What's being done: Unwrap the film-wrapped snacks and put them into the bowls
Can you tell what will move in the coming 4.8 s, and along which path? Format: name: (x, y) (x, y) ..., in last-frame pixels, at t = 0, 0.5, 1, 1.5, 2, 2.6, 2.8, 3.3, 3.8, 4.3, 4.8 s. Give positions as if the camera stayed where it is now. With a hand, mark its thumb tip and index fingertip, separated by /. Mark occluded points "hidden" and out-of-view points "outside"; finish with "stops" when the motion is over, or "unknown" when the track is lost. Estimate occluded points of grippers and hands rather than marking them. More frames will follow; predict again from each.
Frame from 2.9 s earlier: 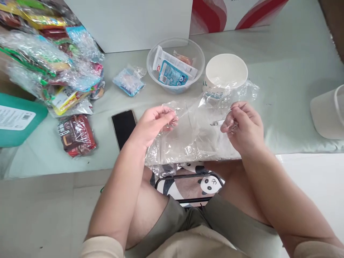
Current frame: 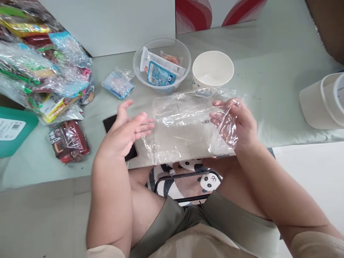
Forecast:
clear plastic film sheet: (196, 123) (188, 135) (205, 137) (209, 150) (155, 135) (165, 137) (165, 134) (170, 123) (162, 124) (174, 134) (175, 129)
left hand: (146, 111)/(132, 102) (122, 109)/(121, 102) (151, 125)/(144, 114) (170, 137)/(183, 140) (125, 110)/(115, 108) (112, 112)/(89, 113) (102, 108)/(86, 114) (122, 128)/(106, 118) (111, 121)/(104, 119) (119, 107)/(111, 108) (142, 127)/(118, 106)
right hand: (226, 102)/(228, 110) (239, 123)/(242, 133) (259, 122)/(252, 133) (229, 123)/(225, 133) (230, 104)/(191, 102) (217, 114)/(219, 99) (217, 115)/(219, 103) (225, 108)/(223, 103) (210, 117)/(210, 117) (213, 113)/(219, 105) (207, 125)/(217, 93)

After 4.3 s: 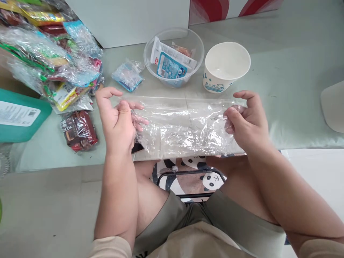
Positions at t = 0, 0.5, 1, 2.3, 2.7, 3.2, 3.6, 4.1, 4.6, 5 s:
clear plastic film sheet: (183, 128) (184, 123) (170, 148) (190, 125) (186, 135) (185, 127) (191, 128) (194, 124) (189, 129) (186, 130)
left hand: (129, 96)/(121, 97) (150, 119)/(127, 96) (144, 118)/(135, 96) (176, 122)/(175, 127) (171, 123)/(180, 122) (172, 125)/(171, 112) (185, 129)/(180, 111) (187, 129)/(183, 115) (182, 128)/(178, 114) (166, 113)/(169, 117)
right hand: (225, 108)/(232, 99) (217, 121)/(230, 87) (222, 111)/(212, 97) (201, 125)/(197, 132) (206, 130)/(198, 136) (208, 125)/(205, 132) (196, 132)/(213, 93) (199, 125)/(204, 113) (198, 124)/(194, 117) (207, 127)/(199, 131)

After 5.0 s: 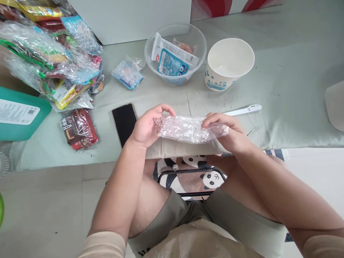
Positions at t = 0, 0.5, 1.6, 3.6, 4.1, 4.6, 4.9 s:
clear plastic film sheet: (188, 129) (188, 139) (193, 129) hidden hidden hidden hidden
bunch of red and brown snack packets: (79, 129) (79, 129) (79, 129) (79, 129) (79, 129) (79, 128) (75, 138)
clear plastic film snack wrapper: (79, 129) (79, 129) (79, 129) (79, 129) (79, 129) (79, 128) (75, 138)
left hand: (167, 111)/(170, 116) (185, 129)/(185, 110) (193, 124)/(196, 114) (192, 129)/(190, 124) unknown
right hand: (209, 126)/(201, 129) (191, 144)/(189, 126) (195, 131)/(201, 119) unknown

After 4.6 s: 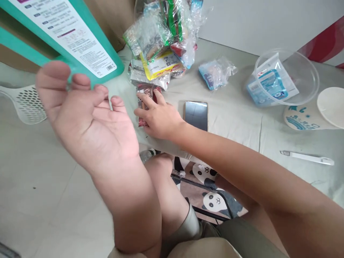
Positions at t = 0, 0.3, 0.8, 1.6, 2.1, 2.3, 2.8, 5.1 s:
bunch of red and brown snack packets: (149, 100) (155, 110) (260, 155) (270, 134) (262, 135) (265, 135) (267, 134) (281, 129)
clear plastic film snack wrapper: (149, 100) (155, 110) (260, 155) (270, 134) (263, 134) (266, 134) (267, 133) (282, 130)
white utility knife: (307, 157) (307, 157) (307, 157) (298, 152) (318, 155) (305, 160) (297, 161) (310, 153)
right hand: (147, 125)/(136, 116) (158, 131)/(147, 119) (280, 145)/(256, 137) (307, 157)/(295, 148) (318, 153)/(301, 152) (302, 152)/(288, 153) (290, 154)/(285, 166) (293, 154)/(292, 144)

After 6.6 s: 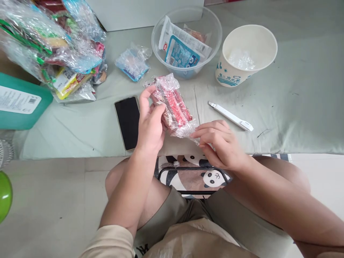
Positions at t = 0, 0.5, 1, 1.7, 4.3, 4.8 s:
bunch of red and brown snack packets: (172, 106) (197, 129) (204, 131) (206, 120) (207, 121) (226, 107)
clear plastic film snack wrapper: (174, 109) (195, 135) (207, 129) (206, 120) hidden hidden
left hand: (164, 106)/(156, 87) (201, 134)/(195, 100) (199, 137)/(197, 106) (197, 119)/(186, 119) unknown
right hand: (202, 142)/(201, 149) (214, 120)/(212, 117) (248, 91)/(246, 99) (202, 125)/(198, 114) (217, 112)/(194, 109) (238, 98)/(225, 90)

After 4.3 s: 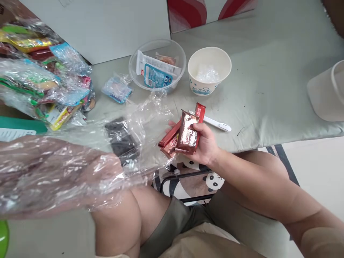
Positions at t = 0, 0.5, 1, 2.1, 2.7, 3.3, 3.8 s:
bunch of red and brown snack packets: (185, 132) (197, 118) (238, 99) (149, 68) (142, 65) (154, 66) (143, 73)
clear plastic film snack wrapper: hidden hidden (129, 135) (110, 148) stops
right hand: (190, 123)/(173, 122) (203, 110)/(194, 104) (252, 85)/(239, 86) (151, 68)/(154, 52) (150, 62)/(158, 70) (163, 68)/(164, 49) (152, 81)/(158, 82)

